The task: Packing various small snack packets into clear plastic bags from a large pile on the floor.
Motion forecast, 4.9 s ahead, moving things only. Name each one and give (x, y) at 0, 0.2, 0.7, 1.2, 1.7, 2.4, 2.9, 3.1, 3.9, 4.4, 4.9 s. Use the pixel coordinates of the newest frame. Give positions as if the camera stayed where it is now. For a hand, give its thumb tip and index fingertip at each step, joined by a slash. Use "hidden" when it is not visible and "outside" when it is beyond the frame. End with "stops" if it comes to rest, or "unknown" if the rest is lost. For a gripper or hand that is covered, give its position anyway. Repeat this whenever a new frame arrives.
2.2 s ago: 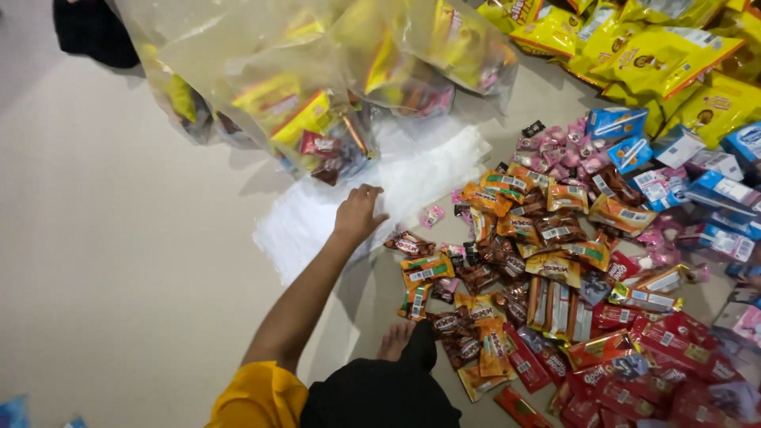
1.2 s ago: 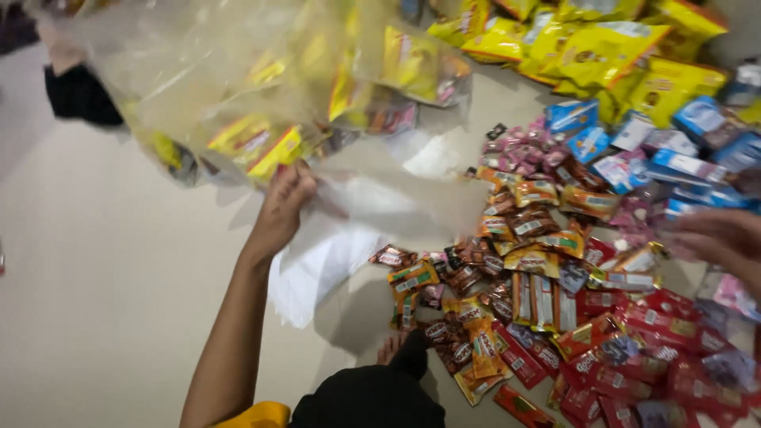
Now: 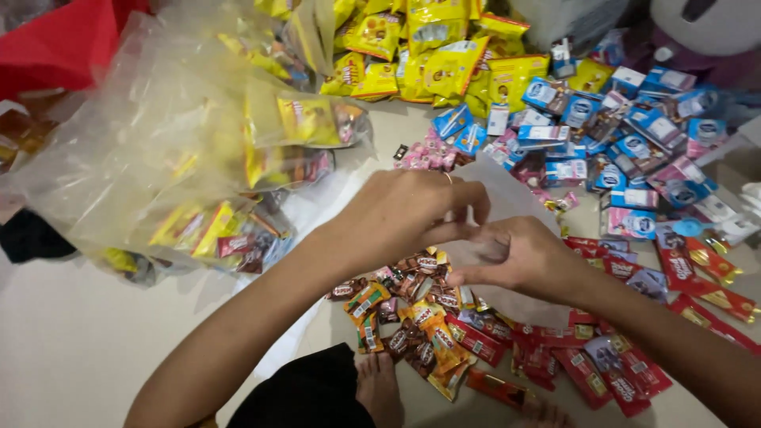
clear plastic bag: (511, 244) (543, 265) (503, 222) (514, 194) (491, 145) (471, 152) (502, 157) (500, 168) (492, 155) stops
blue milk carton: hidden hidden hidden hidden hidden hidden (542, 65) (510, 115) (481, 147) (483, 143) (479, 140)
left hand: (474, 227)/(471, 219) (521, 258)/(503, 213) (477, 161)/(484, 180) (488, 183)/(488, 184) (456, 133)/(473, 105) (424, 165)/(442, 113) (455, 159)/(473, 109) (468, 169)/(474, 112) (452, 169)/(465, 111) (458, 165)/(465, 110) (458, 164)/(465, 109)
right hand: (448, 281)/(511, 256) (537, 193)/(489, 228) (526, 253)/(534, 205) (533, 208)/(527, 165) (504, 197)/(507, 127) (534, 153)/(534, 138) (550, 83)/(555, 40) (515, 135)/(533, 93) (545, 111)/(545, 107) (571, 277)/(554, 249) (636, 94)/(634, 93)

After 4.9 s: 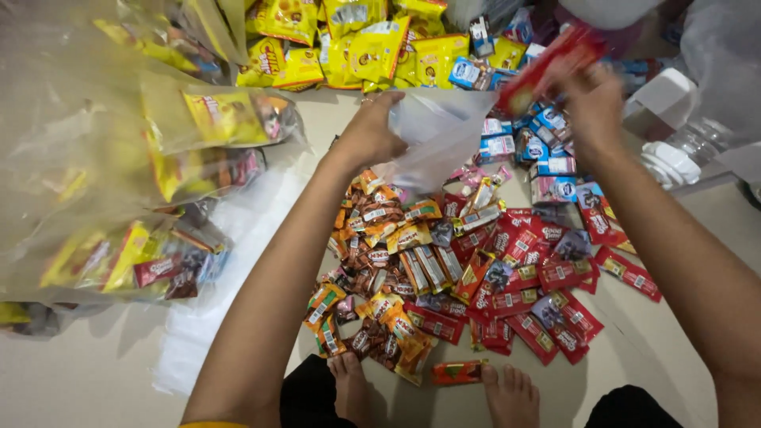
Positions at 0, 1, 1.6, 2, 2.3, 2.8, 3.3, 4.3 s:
long gold wafer packet: (479, 218) (476, 212) (582, 22) (476, 82) hidden hidden hidden hidden
small orange snack packet: hidden hidden (406, 239) (406, 239) (406, 239) (397, 240) (410, 131) hidden
left hand: (401, 152)/(401, 93) (406, 148)/(405, 90) (398, 146)/(397, 91) (398, 149)/(399, 93) (394, 153)/(396, 89) (393, 148)/(395, 87) (392, 144)/(396, 87) (385, 148)/(391, 93)
right hand: (558, 69)/(556, 68) (481, 251)/(442, 221) (631, 1)/outside (508, 59)/(516, 63) (514, 96)/(517, 98) (416, 244)/(393, 231) (485, 93)/(496, 109) (448, 168)/(446, 170)

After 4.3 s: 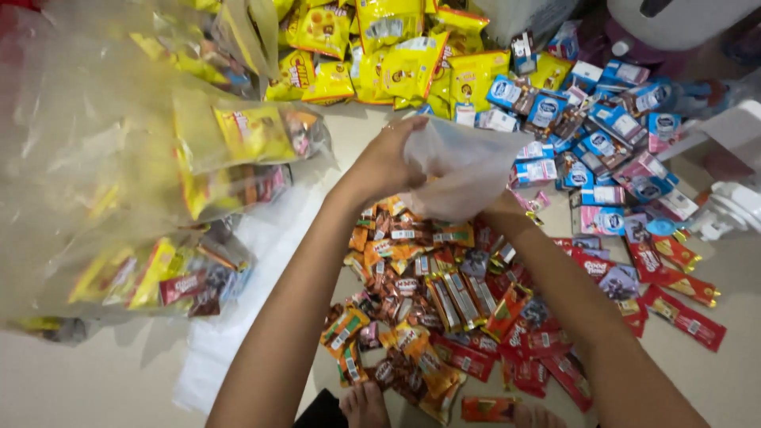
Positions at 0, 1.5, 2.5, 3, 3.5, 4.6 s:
clear plastic bag: (461, 166) (455, 186) (446, 176) (433, 134) (445, 143) (448, 201)
yellow Chiki Balls snack bag: (411, 68) (411, 68) (411, 68) (407, 70) (504, 28) (485, 168)
left hand: (421, 182)/(430, 122) (425, 183)/(431, 123) (416, 174)/(430, 119) (390, 191)/(432, 127) (408, 190)/(434, 134) (416, 173)/(438, 140)
right hand: (480, 192)/(477, 193) (528, 79)/(528, 45) (526, 53)/(538, 40) (425, 73)/(430, 50) (529, 50)/(540, 48) (520, 175)/(504, 139)

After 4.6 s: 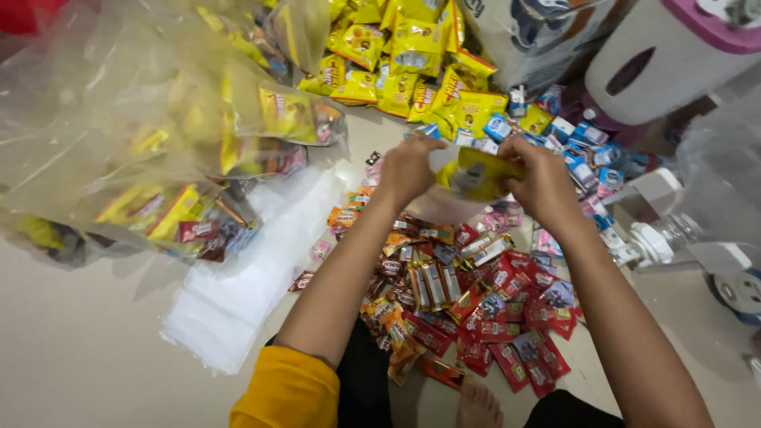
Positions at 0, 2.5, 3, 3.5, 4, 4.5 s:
clear plastic bag: (447, 193) (50, 232) (89, 235) stops
yellow Chiki Balls snack bag: (478, 175) (66, 230) (84, 236) stops
clear plastic bag: hidden (260, 259) (256, 258) (216, 301) (363, 200) (406, 181)
left hand: (424, 171)/(445, 149) (96, 230)/(63, 219) (261, 305)/(254, 293) (222, 249)/(230, 262) (308, 189)/(308, 161) (360, 142)/(324, 114)

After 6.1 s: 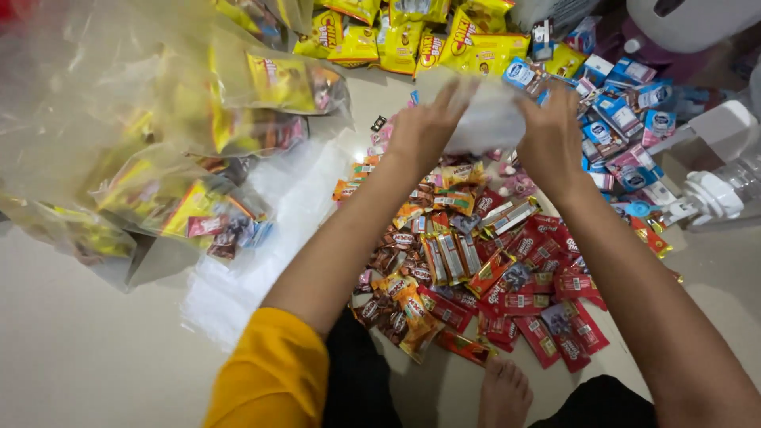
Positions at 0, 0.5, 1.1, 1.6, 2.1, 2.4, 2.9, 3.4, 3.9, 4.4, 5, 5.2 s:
clear plastic bag: (478, 117) (434, 139) (451, 119) (448, 123) (444, 137) (439, 143) (467, 157) (473, 158) (478, 156) (470, 155) (479, 158) (481, 158)
blue milk carton: hidden hidden (588, 184) (540, 173) (468, 128) (464, 168) (466, 160) (454, 167) stops
long gold wafer packet: hidden hidden hidden hidden hidden hidden hidden (511, 212) (506, 167) (476, 142) (470, 175) hidden
left hand: (422, 122)/(473, 81) (435, 96)/(443, 88) (428, 172)/(454, 130) (426, 176)/(451, 124) (449, 186)/(466, 145) (434, 187)/(461, 139) (444, 177)/(468, 131) (437, 178)/(459, 127) (444, 179)/(471, 127) (438, 179)/(463, 127) (441, 183)/(462, 133) (444, 183)/(463, 135)
right hand: (523, 121)/(514, 95) (515, 177)/(520, 173) (573, 226)/(576, 204) (538, 175)/(546, 165) (466, 139)/(464, 109) (468, 187)/(459, 154) (486, 171)/(483, 133) (540, 201)/(519, 189) (547, 175)/(545, 165) (473, 160)/(472, 143) (487, 239)/(473, 218) (481, 240)/(481, 230)

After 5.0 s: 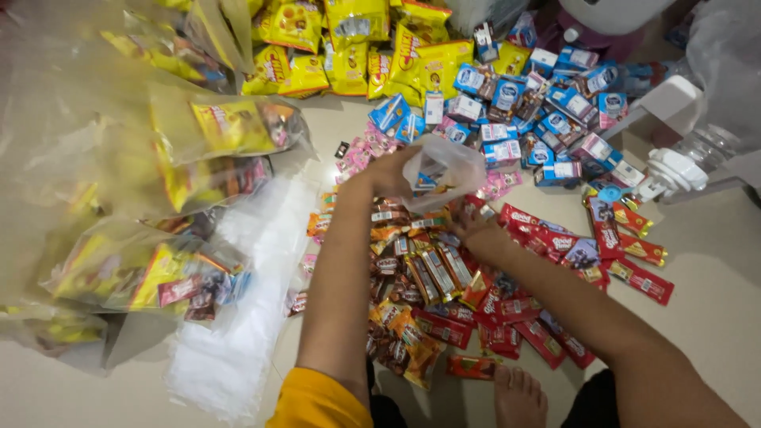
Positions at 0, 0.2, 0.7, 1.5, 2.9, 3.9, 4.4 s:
clear plastic bag: (444, 172) (446, 172) (443, 176) (439, 177) (439, 213) (440, 214) (418, 180)
red cookie packet: hidden hidden (468, 107) (427, 178) (430, 207) (434, 206) (423, 188)
small orange snack packet: hidden hidden hidden hidden (462, 285) (438, 220) hidden
left hand: (411, 203)/(423, 149) (414, 202)/(424, 150) (411, 206)/(429, 151) (413, 206)/(429, 143) (406, 248)/(430, 186) (409, 235)/(432, 178) (401, 177)/(410, 130)
right hand: (469, 247)/(451, 228) (463, 249)/(461, 238) (470, 123)/(474, 108) (457, 236)/(446, 232) (476, 286)/(463, 275) (508, 204)/(496, 193) (486, 219)/(476, 209)

